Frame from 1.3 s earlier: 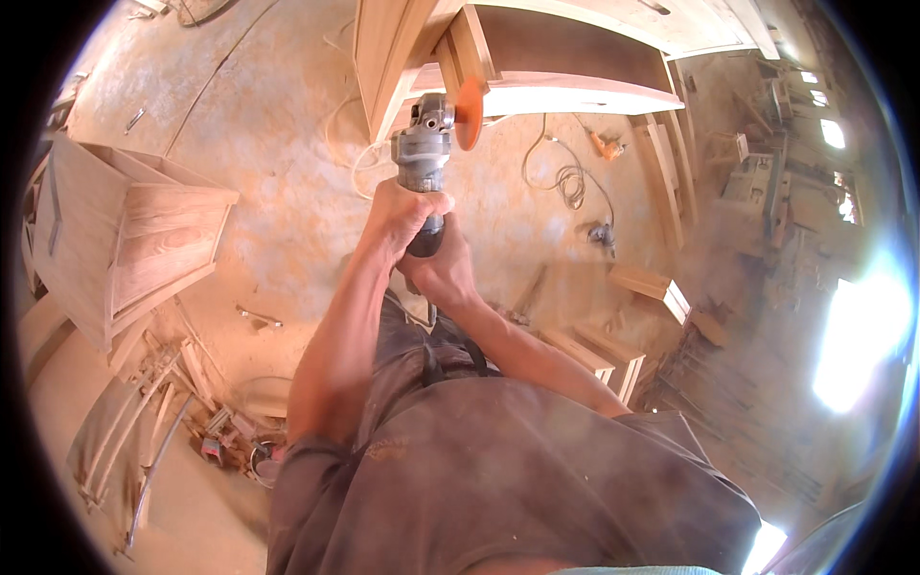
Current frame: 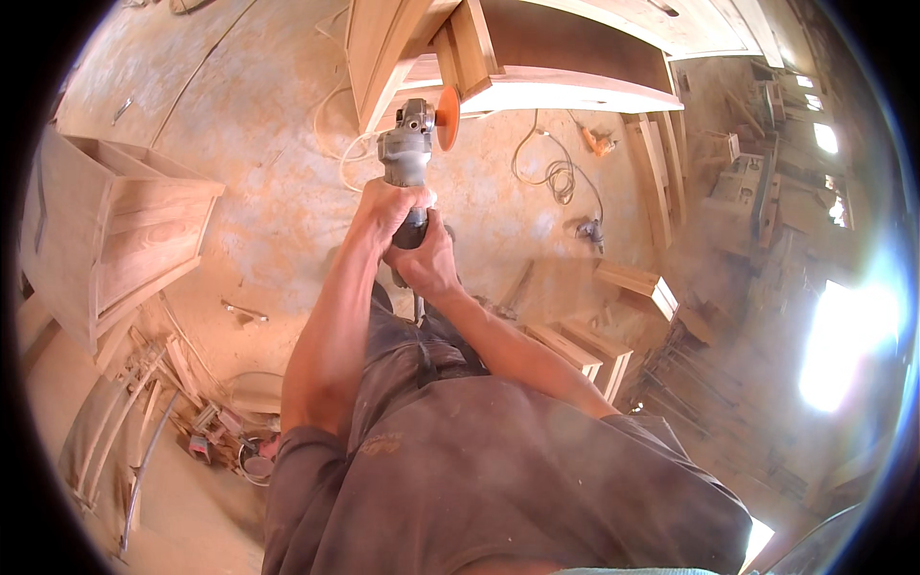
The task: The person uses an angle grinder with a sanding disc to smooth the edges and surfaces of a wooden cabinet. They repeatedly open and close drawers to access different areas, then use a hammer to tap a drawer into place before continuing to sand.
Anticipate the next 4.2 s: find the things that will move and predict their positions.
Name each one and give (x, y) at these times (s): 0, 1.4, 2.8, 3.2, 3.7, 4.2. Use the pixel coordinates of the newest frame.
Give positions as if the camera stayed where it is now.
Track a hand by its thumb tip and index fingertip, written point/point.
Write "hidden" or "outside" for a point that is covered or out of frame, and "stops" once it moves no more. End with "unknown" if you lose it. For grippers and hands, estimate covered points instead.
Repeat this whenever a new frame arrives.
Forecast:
angle grinder with sanding disc: (407, 162) (421, 167) (323, 291) (382, 307) (393, 305) (389, 297)
wooden drawer with slot handle: (571, 86) (571, 86) (580, 92) (588, 76) (554, 30) (557, 31)
left hand: (427, 197)/(422, 196) (443, 206)/(436, 201) (341, 279)/(342, 273) (400, 296)/(396, 289) (414, 287)/(413, 284) (408, 283)/(407, 279)
right hand: (379, 244)/(412, 211) (386, 257)/(420, 219) (617, 104)/(595, 95) (605, 85)/(587, 67) (582, 40)/(567, 23) (593, 39)/(569, 35)

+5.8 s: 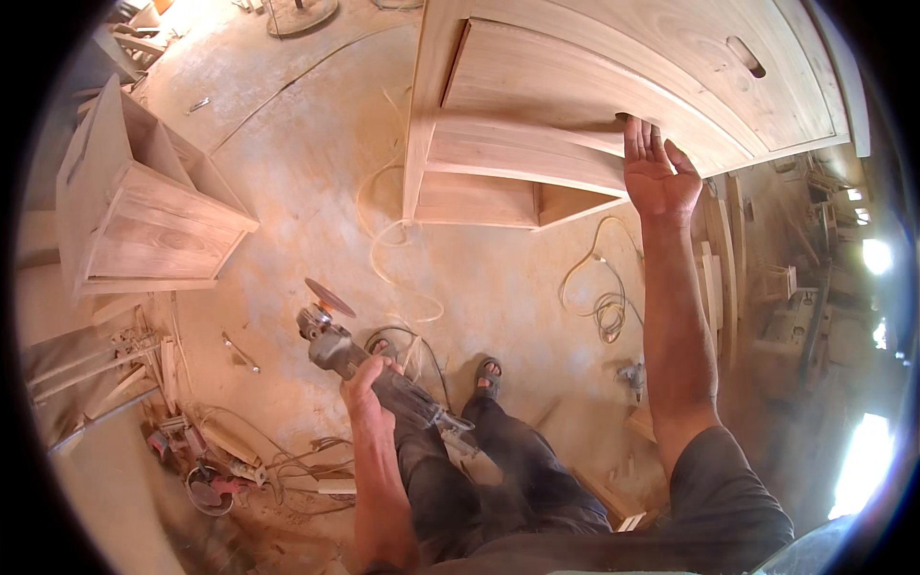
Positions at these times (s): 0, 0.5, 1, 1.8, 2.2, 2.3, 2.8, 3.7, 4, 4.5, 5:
angle grinder with sanding disc: (356, 367) (356, 412) (320, 422) (331, 443) (248, 374) (235, 360) (218, 339) (377, 267) (382, 256) (390, 257) (394, 257)
wooden drawer with slot handle: (611, 109) (628, 110) (615, 107) (587, 106) (605, 117) (611, 123) (619, 140) (635, 183) stops
left hand: (375, 360)/(380, 360) (367, 400)/(374, 402) (326, 397)/(332, 400) (341, 425)/(342, 416) (265, 368)/(273, 369) (253, 350)/(261, 352) (238, 338)/(244, 335) (400, 315)/(399, 308) (401, 309)/(401, 301) (409, 309)/(403, 303) (409, 312)/(409, 308)
right hand: (668, 143)/(652, 123) (639, 118)/(636, 107) (618, 114)/(622, 107) (586, 110)/(593, 91) (634, 111)/(621, 105) (648, 107)/(627, 109) (668, 141)/(645, 145) (337, 405)/(387, 333) (331, 390)/(368, 333) (333, 387)/(365, 339) (337, 386)/(371, 340)

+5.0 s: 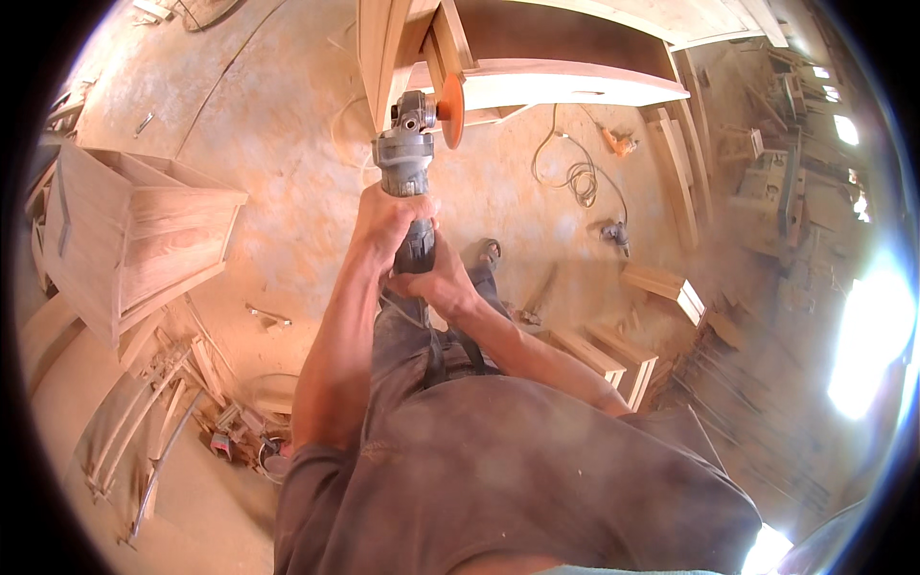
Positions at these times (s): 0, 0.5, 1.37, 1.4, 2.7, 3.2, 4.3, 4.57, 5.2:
angle grinder with sanding disc: (407, 172) (406, 170) (356, 204) (350, 212) (398, 230) (455, 231) (528, 248) (532, 241) (579, 255)
left hand: (432, 205)/(429, 204) (432, 201)/(428, 198) (390, 218)/(387, 209) (384, 220)/(380, 212) (427, 213)/(417, 211) (494, 249)/(476, 242) (461, 332)/(449, 327) (469, 309)/(457, 303) (513, 50)/(503, 51)
right hand: (392, 278)/(403, 239) (396, 280)/(402, 243) (569, 147)/(558, 129) (590, 132)/(579, 116) (507, 99)/(492, 74) (477, 290)/(487, 258) (519, 274)/(517, 263) (523, 271)/(520, 259) (568, 284)/(566, 272)

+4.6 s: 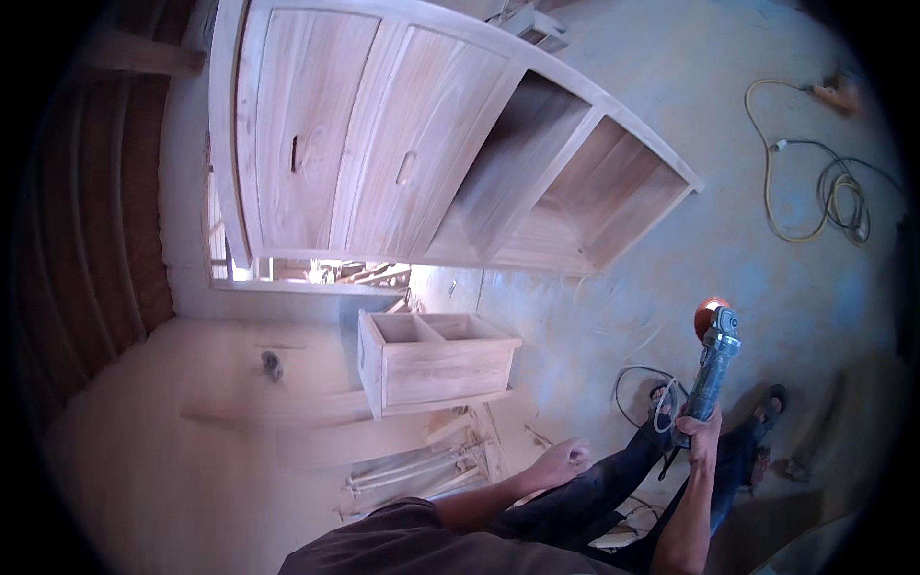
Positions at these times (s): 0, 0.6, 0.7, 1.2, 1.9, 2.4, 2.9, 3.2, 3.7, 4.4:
angle grinder with sanding disc: (712, 368) (712, 391) (694, 391) (493, 288) (593, 42) (586, 141) (384, 207) (437, 239) (670, 304) (806, 301)
left hand: (588, 464)/(584, 455) (431, 208)/(451, 201) (408, 184)/(430, 179) (424, 173)/(435, 166) (414, 189)/(439, 176) (413, 185)/(451, 172) (554, 206)/(632, 240) (543, 243)/(606, 265) (592, 423)/(594, 415) (557, 333)/(546, 296)
right hand: (682, 421)/(693, 399) (683, 454)/(705, 428) (680, 453)/(701, 427) (631, 456)/(679, 411) (774, 334)/(793, 281) (751, 410)/(775, 354) (535, 383)/(565, 332) (528, 385)/(550, 343) (643, 383)/(664, 360) (796, 350)/(816, 329)

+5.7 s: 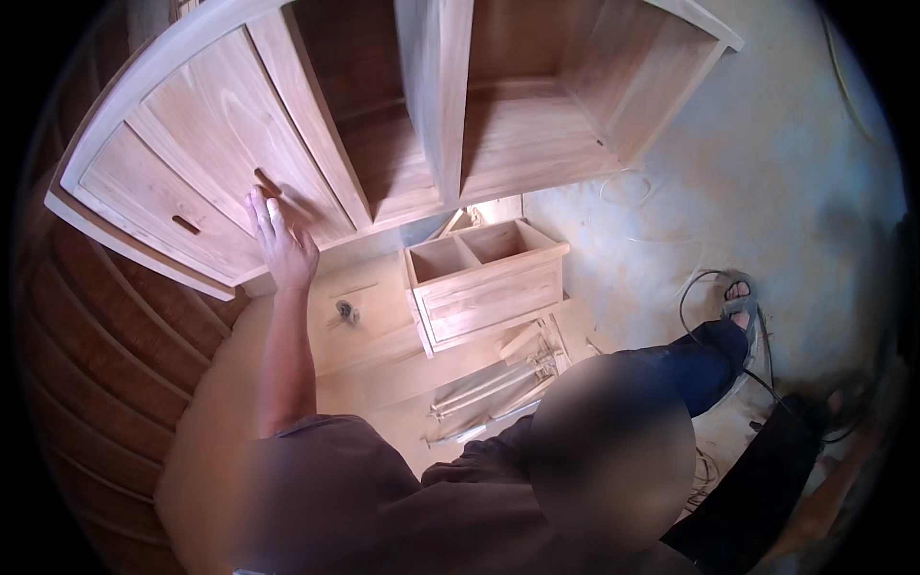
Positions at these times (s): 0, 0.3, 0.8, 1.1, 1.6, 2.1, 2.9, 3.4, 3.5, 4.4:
wooden drawer with slot handle: (256, 161) (256, 161) (256, 161) (256, 161) (260, 152) (246, 154) (279, 142) (296, 139) (305, 135) (285, 189)
hammer with wooden handle: hidden hidden (822, 495) (737, 392) (425, 122) (398, 86) (413, 74) (378, 82) (380, 84) hidden
left hand: (294, 226)/(271, 193) (306, 216)/(292, 184) (269, 192)/(294, 170) (300, 175)/(340, 156) (312, 174)/(337, 152) (293, 184)/(309, 160) (308, 186)/(329, 158) (326, 188)/(328, 183) (331, 187)/(336, 182) (309, 257)/(330, 208)
right hand: (874, 385)/(882, 375) (854, 441)/(855, 440) (790, 521)/(823, 494) (701, 464)/(731, 456) (506, 153)/(520, 129) (476, 87)/(477, 68) (487, 85)/(497, 73) (460, 90)/(466, 68) (465, 89)/(468, 67) (493, 112)/(508, 84)

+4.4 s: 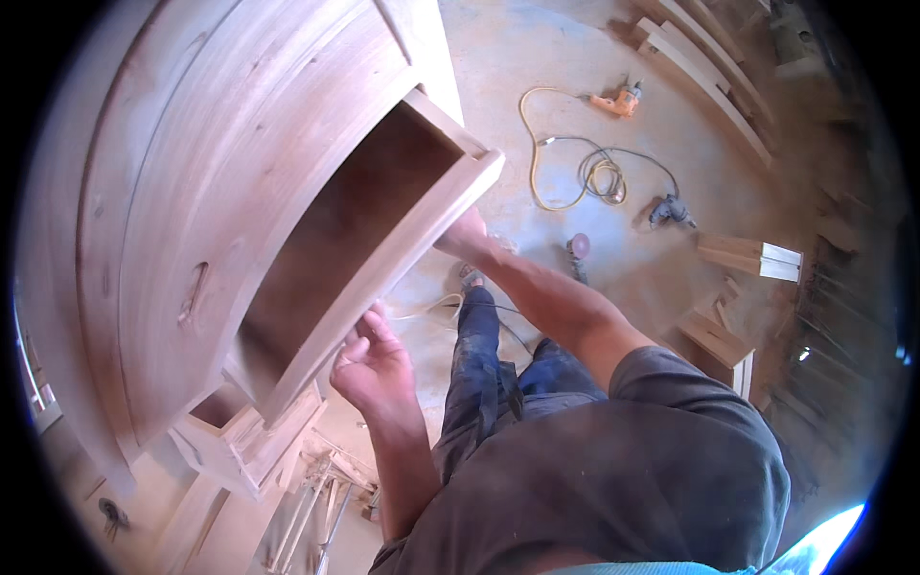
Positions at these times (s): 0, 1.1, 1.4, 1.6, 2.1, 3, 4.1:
wooden drawer with slot handle: (367, 273) (354, 308) (349, 309) (348, 311) (365, 289) (365, 289) (379, 350)
hammer with wooden handle: hidden (539, 120) (570, 84) (542, 108) (641, 310) (545, 286) (508, 313)
left hand: (362, 344)/(345, 302) (432, 253)/(399, 251) (439, 249)/(402, 250) (428, 243)/(393, 230) (366, 298)/(277, 317) (84, 296)/(39, 233) unknown
right hand: (432, 237)/(426, 221) (555, 188)/(581, 162) (553, 178)/(587, 152) (546, 168)/(575, 149) (631, 331)/(641, 346) (546, 310)/(548, 320) (404, 361)/(412, 350)

